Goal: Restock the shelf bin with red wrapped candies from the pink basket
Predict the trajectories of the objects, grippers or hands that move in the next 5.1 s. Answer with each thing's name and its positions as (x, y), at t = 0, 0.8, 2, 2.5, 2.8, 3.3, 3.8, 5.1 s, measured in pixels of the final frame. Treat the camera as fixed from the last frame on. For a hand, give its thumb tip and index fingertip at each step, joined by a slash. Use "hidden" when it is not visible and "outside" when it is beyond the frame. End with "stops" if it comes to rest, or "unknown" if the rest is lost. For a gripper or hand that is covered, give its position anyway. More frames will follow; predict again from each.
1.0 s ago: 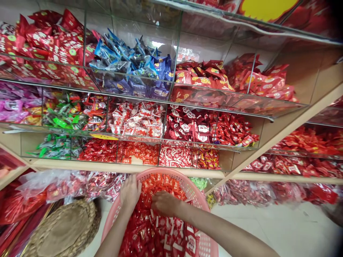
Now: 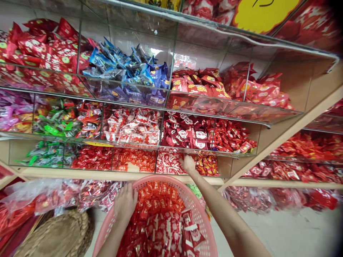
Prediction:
pink plastic basket: (155, 230) (155, 238) (156, 235) (156, 231) (156, 232) (156, 232) (156, 232) (155, 235)
right hand: (181, 158)/(182, 158) (169, 212)/(171, 213) (173, 182)/(175, 185) (160, 168)/(162, 165) (159, 169)/(163, 166) (158, 170)/(164, 165) (166, 200)/(167, 195) (157, 202)/(161, 200)

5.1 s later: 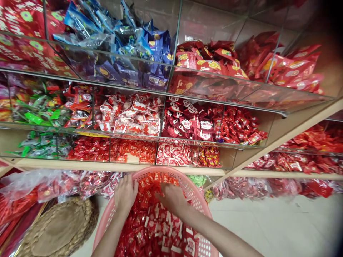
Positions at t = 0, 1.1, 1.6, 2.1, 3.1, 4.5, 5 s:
right hand: (158, 193)/(162, 191) (168, 155)/(167, 152) (173, 192)/(173, 187) (178, 230)/(174, 225) (177, 157)/(179, 155) (181, 218)/(181, 216) (176, 218)/(177, 209)

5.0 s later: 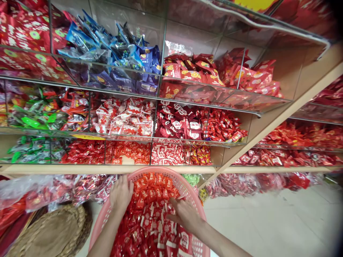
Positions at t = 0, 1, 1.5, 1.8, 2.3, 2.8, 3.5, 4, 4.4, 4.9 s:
red and white wrapped candy: hidden hidden (179, 162) (176, 179) (176, 200) hidden hidden hidden hidden hidden

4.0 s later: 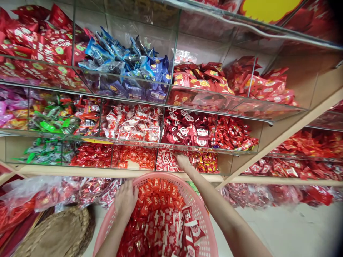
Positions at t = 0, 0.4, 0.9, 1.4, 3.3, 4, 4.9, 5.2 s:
right hand: (178, 159)/(174, 157) (176, 163)/(174, 159) (167, 223)/(162, 218) (162, 226)/(160, 222) (172, 163)/(176, 163) (179, 211)/(177, 205) (166, 202)/(167, 195) (175, 164)/(171, 162)

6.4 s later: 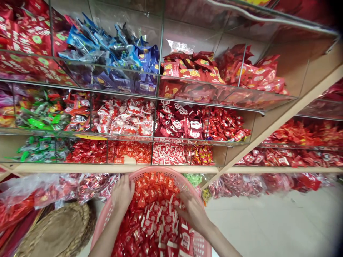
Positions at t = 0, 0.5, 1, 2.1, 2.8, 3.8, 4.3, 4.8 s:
pink plastic basket: (151, 223) (151, 216) (152, 218) (152, 224) (152, 227) (151, 223) (153, 219) (152, 220)
red and white wrapped candy: hidden hidden hidden (179, 164) (179, 206) hidden hidden hidden
right hand: (179, 206)/(176, 202) (174, 206)/(169, 204) (174, 197)/(173, 195) (174, 165)/(178, 165) (179, 206)/(179, 207) (183, 197)/(178, 195) (181, 165)/(182, 166) (181, 155)/(178, 152)

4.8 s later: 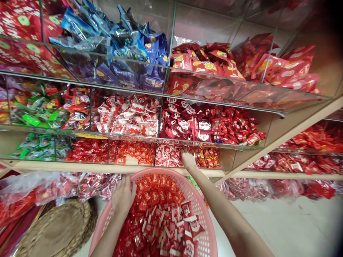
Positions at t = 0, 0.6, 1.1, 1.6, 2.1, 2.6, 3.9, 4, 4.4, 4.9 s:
pink plastic basket: (154, 225) (152, 231) (151, 231) (153, 223) (153, 217) (152, 230) (153, 224) stops
red and white wrapped candy: hidden (180, 179) (180, 207) hidden hidden hidden hidden hidden hidden hidden
right hand: (185, 156)/(181, 152) (182, 183)/(178, 171) (178, 209)/(181, 207) (181, 157)/(175, 156) (178, 162)/(175, 157) (175, 208)/(177, 204) (185, 154)/(182, 150) (185, 155)/(182, 150) (187, 155)/(183, 151) (183, 164)/(181, 158)

